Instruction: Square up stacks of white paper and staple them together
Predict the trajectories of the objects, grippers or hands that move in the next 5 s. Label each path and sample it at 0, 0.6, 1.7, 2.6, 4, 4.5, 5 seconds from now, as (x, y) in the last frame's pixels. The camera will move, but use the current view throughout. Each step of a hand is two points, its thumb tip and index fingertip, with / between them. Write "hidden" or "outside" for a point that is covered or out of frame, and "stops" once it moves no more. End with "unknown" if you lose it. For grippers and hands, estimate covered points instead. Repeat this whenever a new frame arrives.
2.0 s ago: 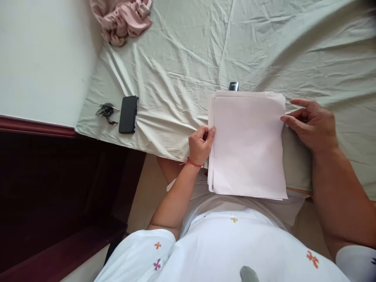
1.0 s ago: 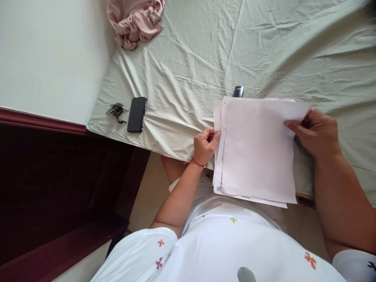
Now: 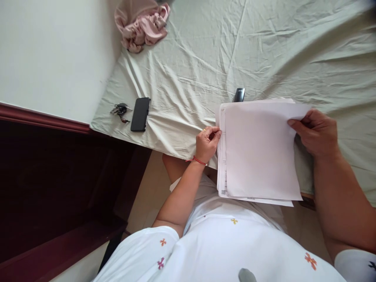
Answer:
stack of white paper: (259, 151) (258, 148) (258, 148) (257, 146) (257, 144) (254, 148) (256, 150)
left hand: (222, 131)/(221, 133) (220, 129)/(213, 127) (218, 128)/(219, 124) (220, 127)/(218, 134) stops

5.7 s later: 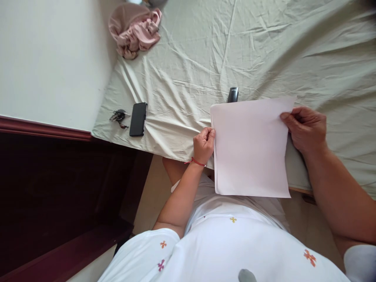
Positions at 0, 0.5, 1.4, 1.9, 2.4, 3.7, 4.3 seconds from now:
stack of white paper: (250, 148) (250, 148) (248, 147) (245, 146) (239, 132) (255, 123) (247, 119)
left hand: (216, 129)/(214, 136) (215, 129)/(214, 138) (217, 129)/(214, 137) (215, 127)/(213, 135) (200, 125)/(202, 131) (201, 130)/(196, 118) (208, 138)/(203, 129)
right hand: (279, 117)/(284, 116) (277, 117)/(281, 118) (277, 116)/(281, 113) (274, 120)/(277, 107) (277, 145)/(264, 139) (292, 130)/(297, 129) (269, 131)/(273, 122)

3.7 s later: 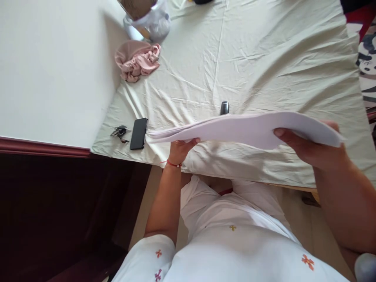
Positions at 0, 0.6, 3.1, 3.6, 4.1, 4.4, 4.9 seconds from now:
stack of white paper: (244, 129) (237, 127) hidden hidden (272, 166) (255, 148) (238, 139)
left hand: (199, 139)/(193, 129) (205, 145)/(200, 138) (213, 134)/(227, 123) (213, 135)/(228, 124) (220, 133)/(219, 118) (200, 136)/(215, 135) (216, 146)/(215, 144)
right hand: (273, 132)/(278, 131) (256, 135)/(260, 128) unknown

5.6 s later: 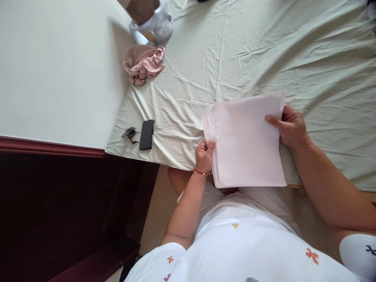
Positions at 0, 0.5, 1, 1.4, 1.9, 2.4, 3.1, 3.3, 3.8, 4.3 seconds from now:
left hand: (214, 140)/(214, 140) (211, 139)/(198, 129) (213, 139)/(208, 134) (213, 140)/(209, 142) (214, 140)/(210, 139) (217, 141)/(213, 144) (216, 140)/(209, 141) (216, 140)/(204, 131) (214, 140)/(210, 135) (219, 142)/(214, 141)
right hand: (265, 118)/(270, 110) (266, 117)/(270, 112) (269, 117)/(272, 111) (269, 116)/(271, 110) (270, 115)/(273, 111) (271, 113)/(276, 112) (276, 110)/(282, 113) (273, 111)/(278, 113) (273, 113)/(278, 115) (276, 110)/(282, 114)

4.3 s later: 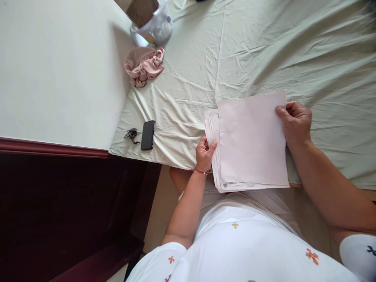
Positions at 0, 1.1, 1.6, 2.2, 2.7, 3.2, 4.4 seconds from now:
right hand: (274, 109)/(281, 112) (269, 112)/(275, 115) (270, 112)/(276, 115) (269, 112)/(276, 115) (269, 112)/(275, 115) (266, 114)/(273, 116) (288, 180)/(292, 190)

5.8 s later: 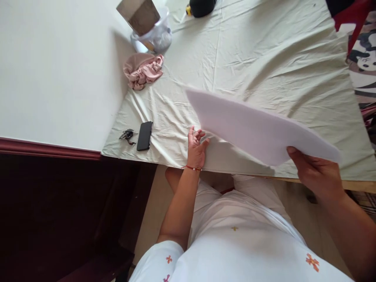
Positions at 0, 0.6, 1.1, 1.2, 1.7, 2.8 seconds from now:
stack of white paper: (256, 129) (250, 125) (246, 131) (246, 131) (247, 148) (249, 129)
left hand: (210, 138)/(193, 125) (204, 138)/(200, 131) (210, 149)/(206, 138) (211, 150)/(206, 141) (206, 140)/(204, 131) (214, 142)/(215, 137)
right hand: (288, 151)/(284, 154) (274, 139)/(281, 132) (265, 143)/(271, 136) (264, 144)/(269, 134) (268, 145)/(261, 143) (270, 137)/(271, 127)

